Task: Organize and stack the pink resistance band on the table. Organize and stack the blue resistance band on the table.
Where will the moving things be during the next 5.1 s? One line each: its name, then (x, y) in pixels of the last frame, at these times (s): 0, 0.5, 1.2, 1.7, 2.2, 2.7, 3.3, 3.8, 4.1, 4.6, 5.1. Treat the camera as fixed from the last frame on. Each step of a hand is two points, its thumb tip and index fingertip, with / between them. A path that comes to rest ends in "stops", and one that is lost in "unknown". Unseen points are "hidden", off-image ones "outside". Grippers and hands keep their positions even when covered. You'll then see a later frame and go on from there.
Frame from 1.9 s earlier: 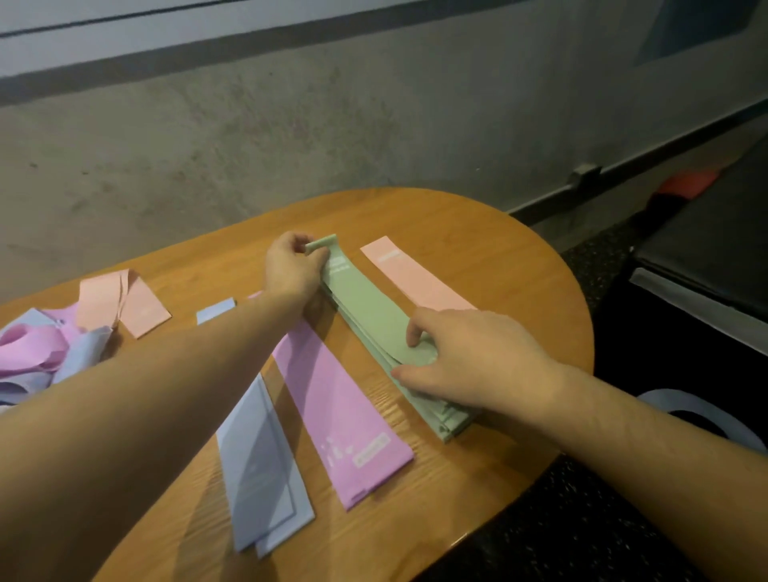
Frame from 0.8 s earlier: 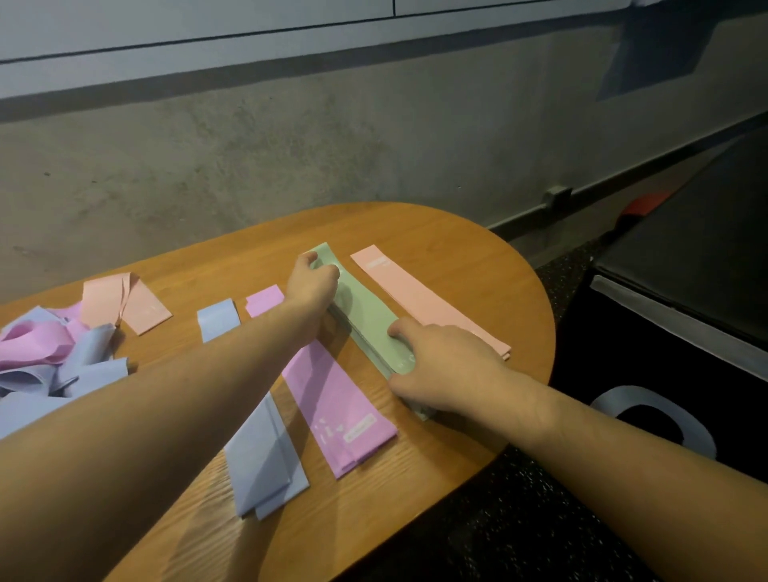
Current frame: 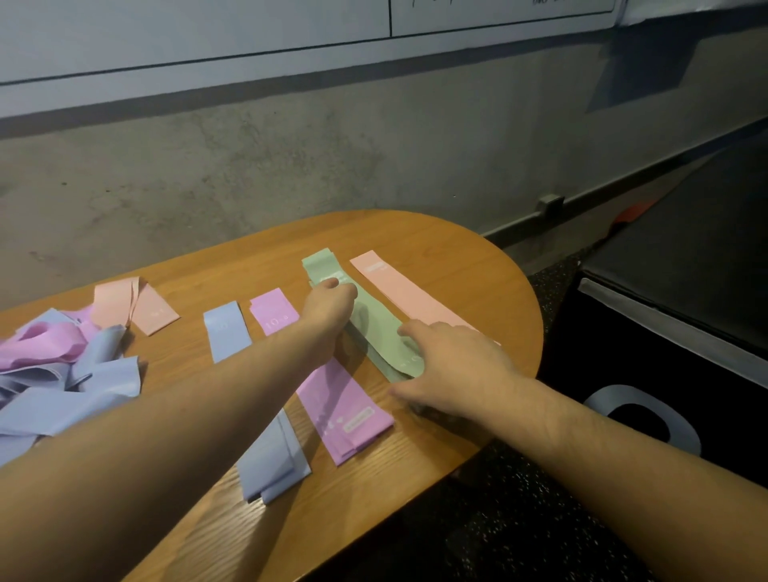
pink resistance band: hidden hidden hidden hidden outside outside (56, 529) outside outside (25, 501) (2, 509)
left hand: (346, 290)/(336, 280) (340, 291)/(329, 278) (208, 365)/(226, 351) (61, 516)/(81, 473) outside outside outside/(43, 521) outside outside outside outside
right hand: (384, 383)/(395, 321) (364, 370)/(388, 313) (247, 389)/(242, 356) (96, 475)/(88, 453) outside outside/(13, 493) (110, 392)/(99, 409) outside outside (89, 449)/(58, 487) (70, 533)/(68, 503)

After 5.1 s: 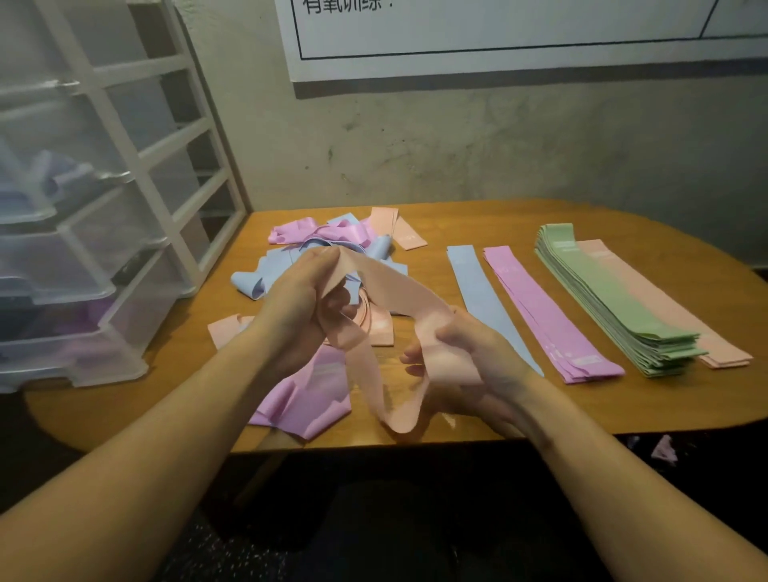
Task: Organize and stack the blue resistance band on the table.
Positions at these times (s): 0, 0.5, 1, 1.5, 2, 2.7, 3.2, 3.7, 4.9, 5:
pink resistance band: (402, 300) (400, 334) (416, 393) (413, 394) (527, 392) (542, 393) (625, 399) (686, 307) (655, 292) (651, 296)
left hand: (341, 249)/(357, 258) (363, 257)/(385, 270) (404, 210)/(372, 294) (421, 261)/(438, 303) (442, 356)/(447, 314) (526, 314)/(561, 288) (652, 299)/(649, 275) (683, 232)/(720, 235) (603, 228)/(613, 218) (604, 232)/(609, 226)
right hand: (425, 331)/(418, 317) (413, 348)/(405, 343) (438, 316)/(406, 331) (491, 329)/(485, 346) (531, 321)/(506, 328) (579, 276)/(582, 275) (646, 262)/(650, 261) (712, 303)/(666, 309) (708, 303)/(698, 294) (702, 308)/(693, 301)

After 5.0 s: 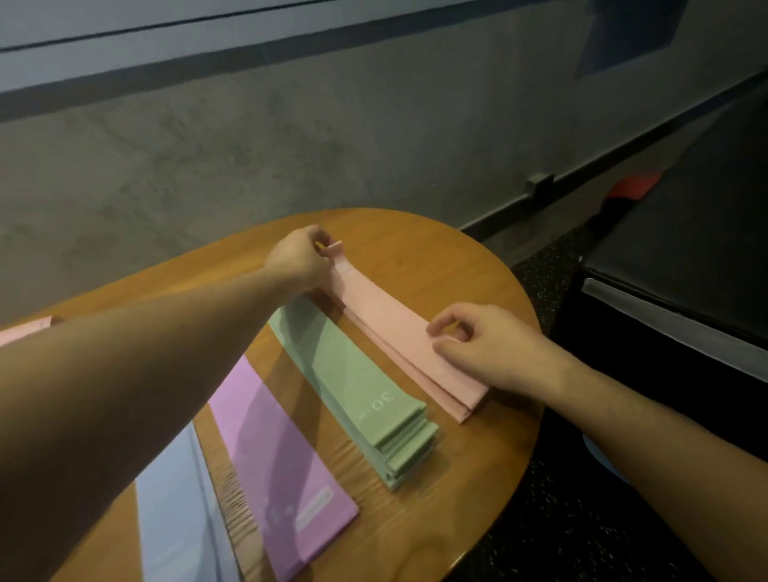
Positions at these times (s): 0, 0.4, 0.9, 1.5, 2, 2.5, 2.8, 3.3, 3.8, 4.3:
pink resistance band: (394, 324) (391, 332) (400, 336) (389, 339) (297, 372) stops
left hand: (327, 256)/(332, 244) (339, 260)/(332, 252) (331, 263)/(341, 256) (294, 283)/(300, 275) (111, 451)/(133, 432) outside outside outside outside outside
right hand: (432, 337)/(423, 330) (431, 357)/(434, 349) (446, 422)/(437, 373) (439, 391)/(437, 349) (285, 380)/(277, 377) outside outside outside outside outside

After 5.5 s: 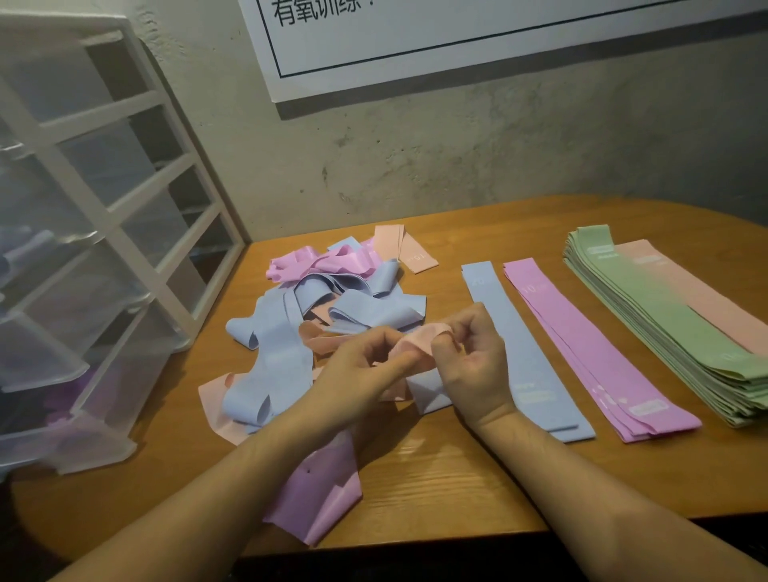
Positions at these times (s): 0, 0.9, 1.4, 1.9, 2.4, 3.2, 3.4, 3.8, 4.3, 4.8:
pink resistance band: (418, 344) (381, 320) (367, 320) (371, 334) (366, 350) (379, 347) (395, 342) (472, 327) (643, 292) (739, 293)
left hand: (422, 350)/(418, 356) (370, 283)/(392, 285) (342, 267)/(346, 246) (345, 282)/(346, 260) (331, 294)/(318, 265) (309, 303)/(301, 295) (318, 286)/(316, 283) (381, 249)/(384, 245) (540, 222)/(516, 222) (652, 215)/(650, 210)
right hand: (435, 328)/(446, 332) (415, 302)/(413, 316) (392, 341)/(394, 332) (388, 351)/(385, 366) (373, 384)/(368, 382) (412, 362)/(416, 353) (439, 356)/(433, 327) (521, 336)/(526, 348) (725, 311)/(734, 332) outside

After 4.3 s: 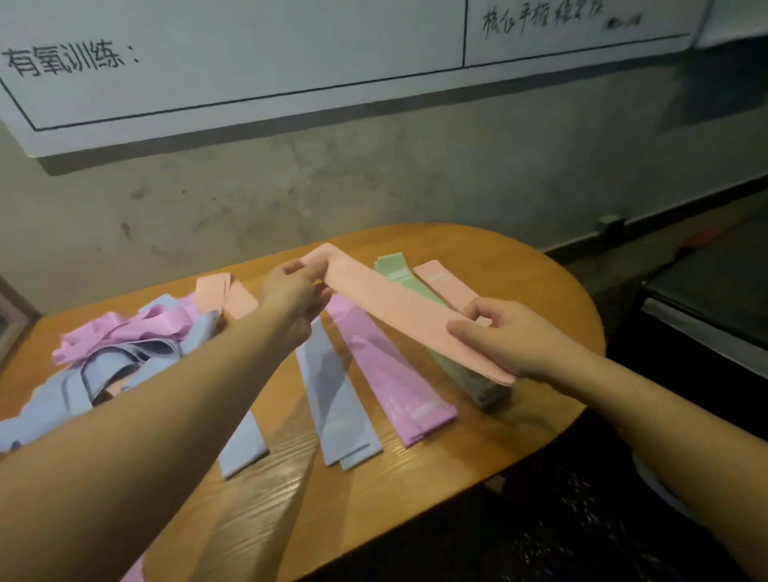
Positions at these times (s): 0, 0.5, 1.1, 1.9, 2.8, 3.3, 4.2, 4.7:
pink resistance band: (406, 312) (476, 301) (482, 324) (483, 323) (484, 306) stops
pink resistance band: hidden hidden hidden hidden hidden hidden (105, 464) (146, 425)
left hand: (325, 262)/(311, 263) (424, 243)/(421, 239) (442, 260)/(440, 258) (447, 263)/(446, 256) (234, 383)/(238, 372) (149, 463)/(148, 429) (109, 436)/(99, 421) (165, 441)/(141, 395)
right hand: (446, 322)/(457, 336) (521, 309)/(522, 317) (524, 328)/(519, 330) (534, 319)/(536, 308) (298, 359)/(296, 352) (184, 419)/(178, 409) (124, 449)/(125, 417) (171, 396)/(163, 391)

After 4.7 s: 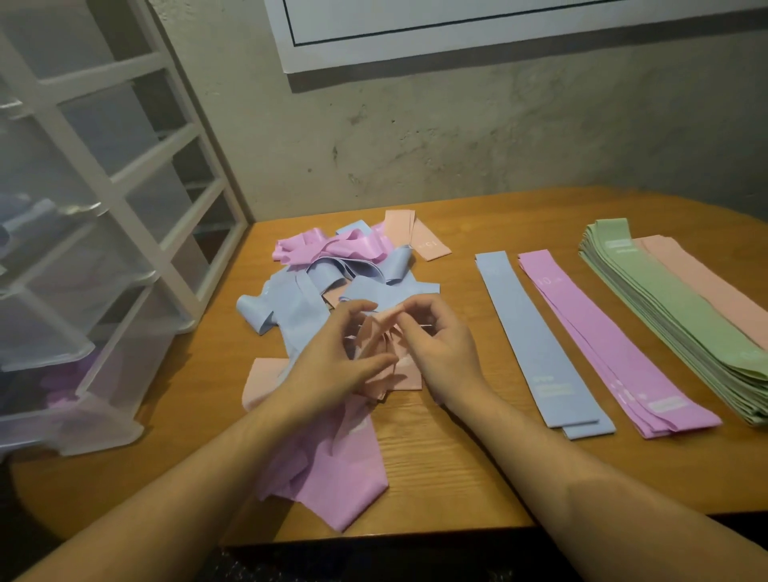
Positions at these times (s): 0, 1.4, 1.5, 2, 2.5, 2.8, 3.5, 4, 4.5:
pink resistance band: (379, 336) (414, 298) (419, 304) (408, 304) (435, 293) (457, 296) (414, 262) (434, 250) (469, 275)
left hand: (394, 355)/(379, 308) (325, 288)/(345, 308) (311, 270)/(342, 289) (298, 205)/(324, 216) (389, 200)/(401, 225) (427, 278)/(417, 280) (356, 250)/(370, 287) (369, 252)/(371, 295) (399, 301)/(404, 304)
right hand: (398, 316)/(396, 310) (454, 262)/(458, 252) (446, 274)/(448, 259) (410, 287)/(405, 263) (405, 233)/(419, 203) (464, 208)/(452, 233) (477, 262)/(483, 272) (505, 252)/(507, 251) (567, 246)/(571, 221)

